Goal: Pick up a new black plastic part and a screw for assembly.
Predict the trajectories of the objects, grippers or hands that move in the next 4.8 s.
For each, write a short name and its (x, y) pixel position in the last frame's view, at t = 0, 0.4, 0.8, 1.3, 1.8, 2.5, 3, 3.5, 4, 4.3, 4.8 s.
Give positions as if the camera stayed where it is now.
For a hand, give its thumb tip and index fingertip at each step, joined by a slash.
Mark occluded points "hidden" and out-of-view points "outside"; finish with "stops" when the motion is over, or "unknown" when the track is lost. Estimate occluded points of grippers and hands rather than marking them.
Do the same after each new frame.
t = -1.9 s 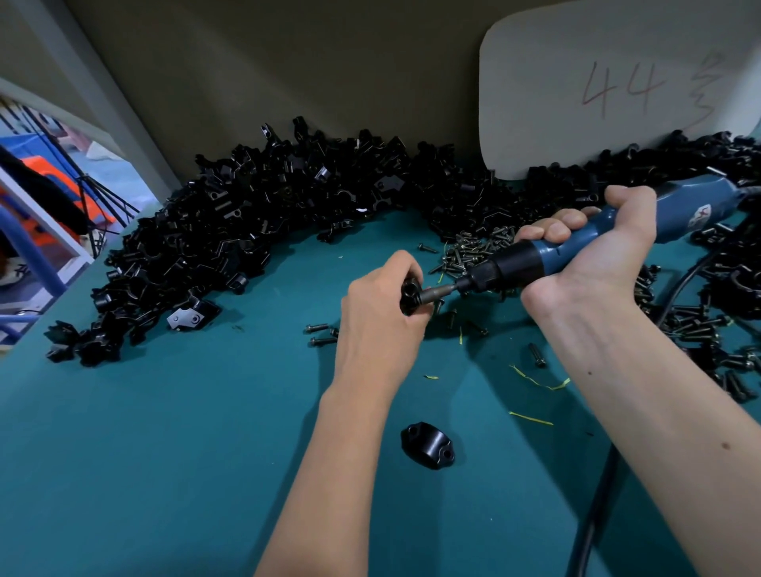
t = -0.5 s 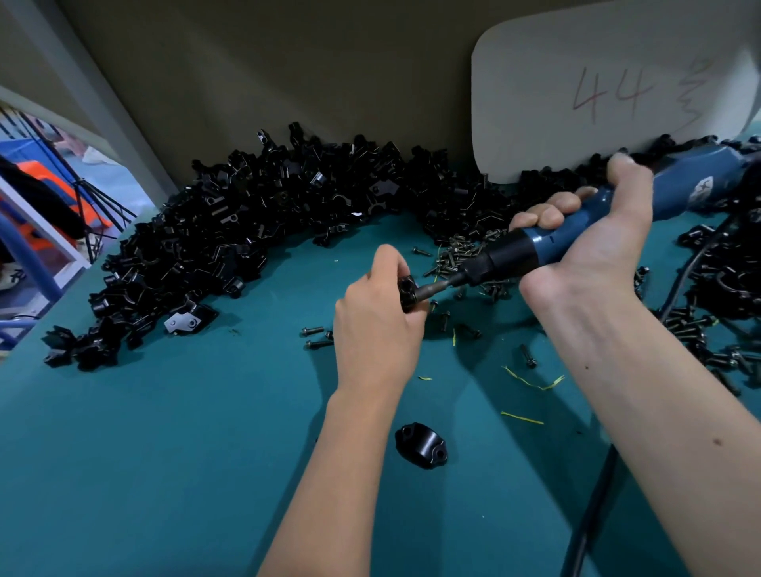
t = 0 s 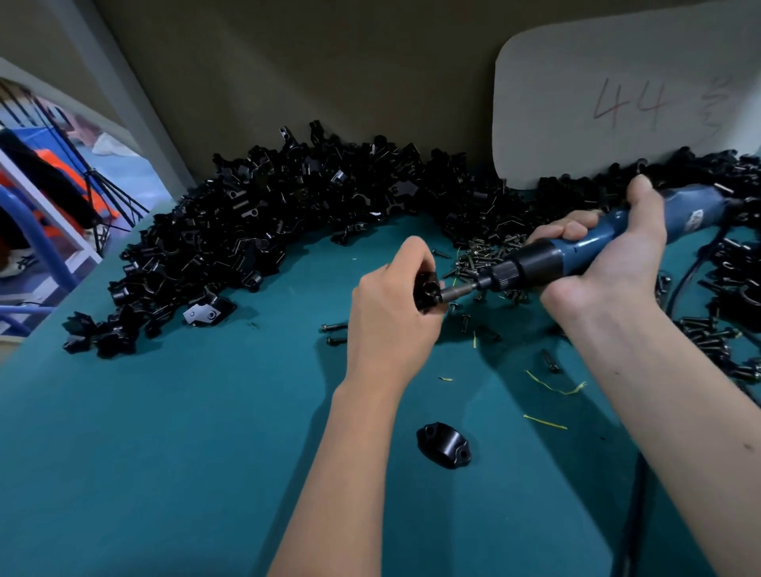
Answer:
blue electric screwdriver: (591, 244) (526, 272) (475, 310) (479, 314) stops
assembled black ring clamp: (426, 292) (366, 293) (397, 291) (525, 267) hidden hidden hidden hidden hidden hidden hidden
curved black clamp cap: hidden hidden hidden hidden hidden hidden hidden (522, 173) (444, 209) (468, 209) (459, 210)
left hand: (434, 294)/(424, 280) (355, 252)/(379, 278) (357, 245)/(401, 274) (472, 189)/(548, 223) outside (633, 242)/(647, 227) (611, 217)/(623, 202) (394, 237)/(369, 198) (388, 237)/(395, 226) (409, 239)/(416, 234) (380, 244)/(412, 241)
right hand: (629, 174)/(598, 217) (493, 232)/(502, 237) (454, 269)/(501, 301) (529, 237)/(534, 240) outside (660, 231)/(641, 171) (671, 206)/(674, 187) (517, 183)/(513, 153) (465, 203)/(434, 181) (455, 211)/(466, 188) (469, 217)/(455, 197)

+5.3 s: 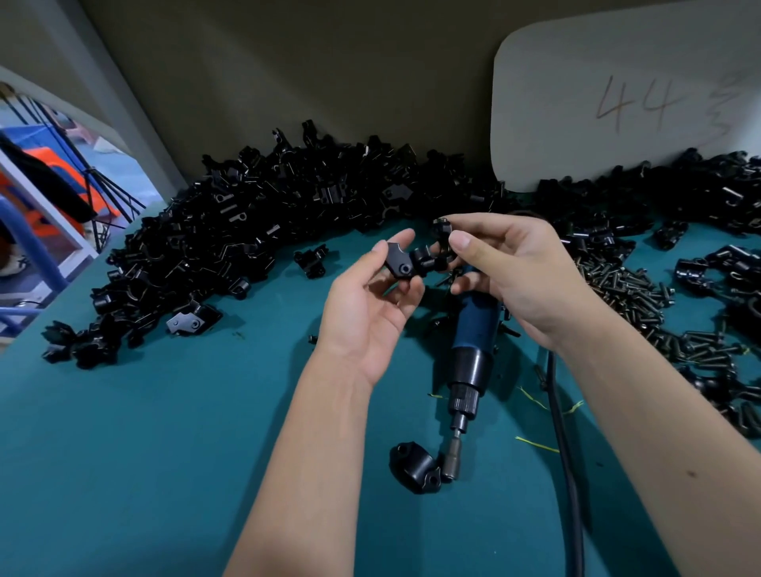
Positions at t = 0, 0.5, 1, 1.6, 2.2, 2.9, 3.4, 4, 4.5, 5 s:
black clamp body: (404, 262) (400, 255) (385, 259) (412, 281) (415, 270) (381, 274) (356, 271) (308, 274) (330, 273) (364, 273)
curved black clamp cap: (442, 237) (442, 232) (448, 229) (432, 245) (425, 246) (397, 246) (374, 241) (320, 256) (347, 256) (384, 261)
dark metal screw: hidden hidden hidden hidden hidden hidden hidden hidden (404, 277) (428, 260)
left hand: (388, 247)/(416, 241) (390, 268)/(395, 249) (379, 241)/(377, 257) (434, 286)/(404, 244) (425, 266)/(416, 239) (387, 253)/(397, 248) (359, 244)/(369, 242) (311, 248)/(312, 255) (337, 246)/(337, 254) (375, 253)/(370, 255)
right hand: (452, 238)/(443, 223) (450, 248)/(442, 216) (453, 234)/(445, 210) (441, 258)/(432, 233) (437, 259)/(421, 230) (405, 266)/(399, 228) (377, 260)/(377, 226) (377, 314)/(358, 309) (407, 274)/(407, 279) (430, 263)/(428, 243)

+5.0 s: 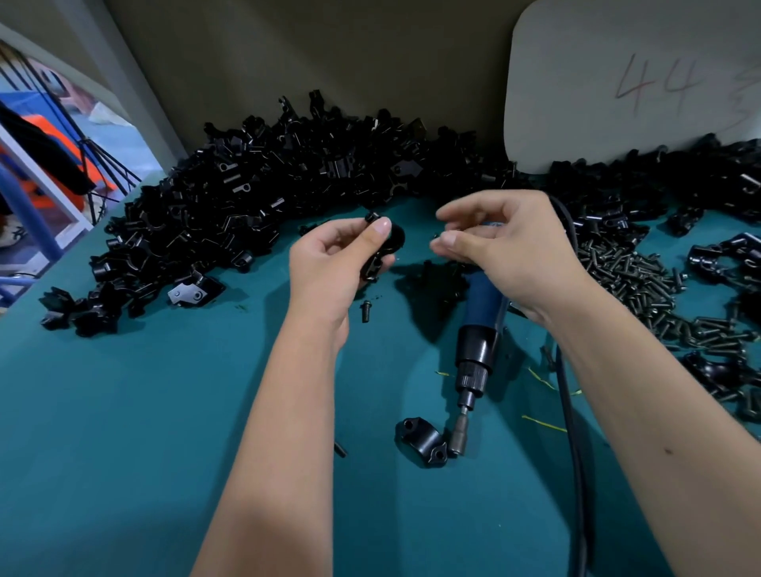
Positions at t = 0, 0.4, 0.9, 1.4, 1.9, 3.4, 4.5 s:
black clamp body: (373, 249) (378, 243) (408, 250) (399, 249) (340, 237) (423, 246) (424, 245)
curved black clamp cap: (394, 237) (398, 230) (427, 240) (418, 242) (354, 217) (438, 219) (440, 215)
dark metal screw: (440, 237) (443, 200) (425, 214) (413, 220) (334, 197) (423, 200) (421, 197)
left hand: (385, 228)/(379, 229) (389, 224)/(384, 223) (418, 240)/(411, 231) (407, 238)/(403, 236) (335, 206)/(342, 218) (444, 231)/(445, 227) (444, 227)/(446, 223)
right hand: (441, 240)/(440, 219) (447, 204)/(448, 196) (425, 216)/(439, 217) (429, 215)/(422, 225) (415, 278)/(422, 262) (466, 199)/(442, 201) (450, 188)/(443, 202)

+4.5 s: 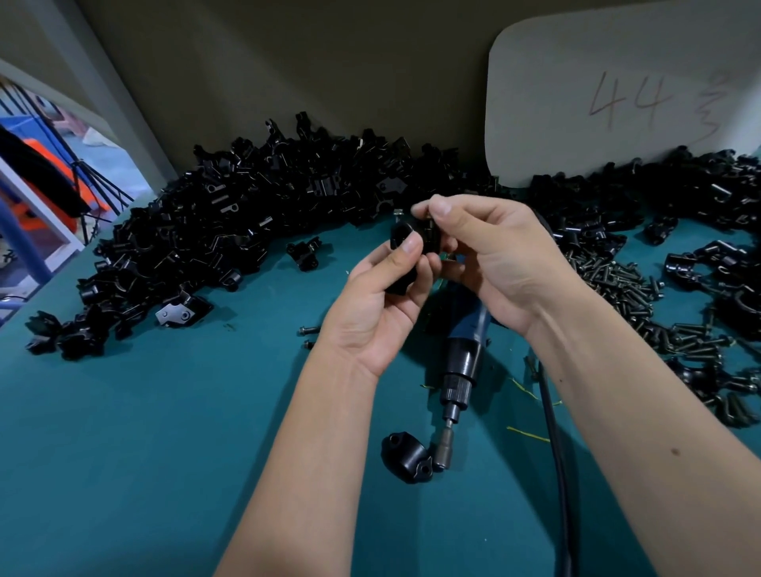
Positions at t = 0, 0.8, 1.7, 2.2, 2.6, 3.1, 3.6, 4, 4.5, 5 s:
black clamp body: (404, 261) (410, 255) (416, 261) (421, 261) (417, 259) (422, 257) (423, 264) (401, 284) (405, 279) (426, 280)
curved black clamp cap: (419, 232) (414, 237) (425, 245) (430, 246) (426, 243) (431, 244) (433, 252) (422, 272) (425, 269) (440, 271)
dark metal screw: (400, 215) hidden hidden hidden hidden hidden hidden (416, 250) hidden hidden
dark metal screw: (429, 222) hidden (421, 237) (427, 235) (421, 231) (428, 250) (435, 267) (440, 281) hidden hidden
left hand: (423, 244)/(425, 239) (425, 256)/(412, 248) (411, 256)/(415, 243) (418, 253)/(419, 241) (416, 248)/(417, 237) (421, 241)/(418, 231) (417, 253)/(420, 247) (406, 258)/(424, 267) (415, 259)/(417, 254) (429, 265)/(431, 256)
right hand: (427, 206)/(421, 219) (427, 230)/(418, 221) (428, 222)/(429, 239) (431, 213)/(434, 240) (430, 213)/(422, 227) (429, 218)/(425, 227) (427, 228)/(436, 241) (422, 244)/(423, 250) (423, 233)/(448, 268) (419, 222)/(436, 271)

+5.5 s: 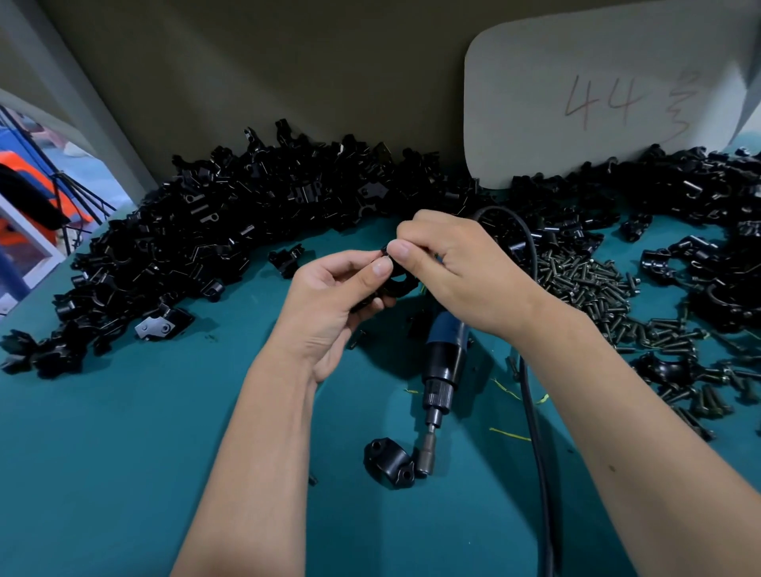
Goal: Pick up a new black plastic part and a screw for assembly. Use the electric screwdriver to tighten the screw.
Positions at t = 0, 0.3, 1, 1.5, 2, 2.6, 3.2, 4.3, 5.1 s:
blue electric screwdriver: (448, 327) (448, 327) (448, 327) (448, 327) (448, 327) (448, 327) (448, 327) (533, 193) (563, 215)
black clamp body: (383, 285) (380, 287) (382, 298) (388, 295) (376, 282) (380, 270) (358, 271) (364, 276) (387, 326)
curved black clamp cap: (403, 277) (403, 277) (405, 289) (408, 283) (400, 268) (392, 255) (370, 255) (379, 263) (402, 326)
left hand: (389, 266)/(392, 260) (392, 262)/(395, 259) (395, 274)/(399, 268) (399, 272)/(396, 264) (386, 262)/(385, 255) (374, 225)/(393, 255) (369, 241)/(358, 259) (369, 233)/(362, 263) (410, 309)/(390, 319)
right hand: (393, 240)/(424, 270) (390, 237)/(411, 261) (383, 238)/(414, 279) (393, 244)/(414, 266) (392, 223)/(430, 267) (376, 269)/(395, 269) (409, 233)/(448, 257) (568, 125)/(538, 151) (568, 147)/(578, 171)

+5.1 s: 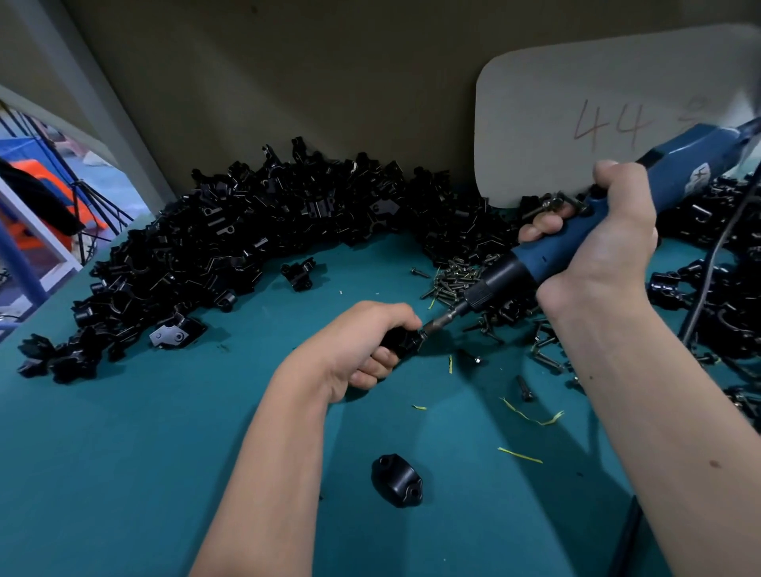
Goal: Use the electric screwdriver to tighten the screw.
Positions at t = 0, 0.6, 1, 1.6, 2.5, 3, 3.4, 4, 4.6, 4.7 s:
black clamp body: (397, 341) (402, 340) (402, 340) (397, 340) (378, 300) (380, 307) (388, 307) (396, 305) stops
curved black clamp cap: (411, 341) (414, 340) (414, 339) (409, 339) (389, 294) (394, 301) (402, 301) stops
dark metal screw: (421, 334) (425, 334) (424, 336) (418, 339) (400, 308) (390, 289) (398, 289) hidden hidden hidden
left hand: (420, 325)/(400, 334) (420, 324)/(403, 336) (423, 324)/(405, 339) (423, 326)/(403, 339) (417, 307)/(387, 320) (431, 314)/(384, 322) (438, 315)/(392, 321) (438, 308)/(395, 315) stops
right hand: (578, 172)/(587, 195) (572, 181)/(584, 203) (569, 189)/(583, 209) (568, 197)/(582, 217) (610, 171)/(601, 206) (597, 188)/(593, 217) (596, 195)/(594, 221) (597, 200)/(603, 221) (593, 193)/(600, 215) (591, 193)/(598, 216)

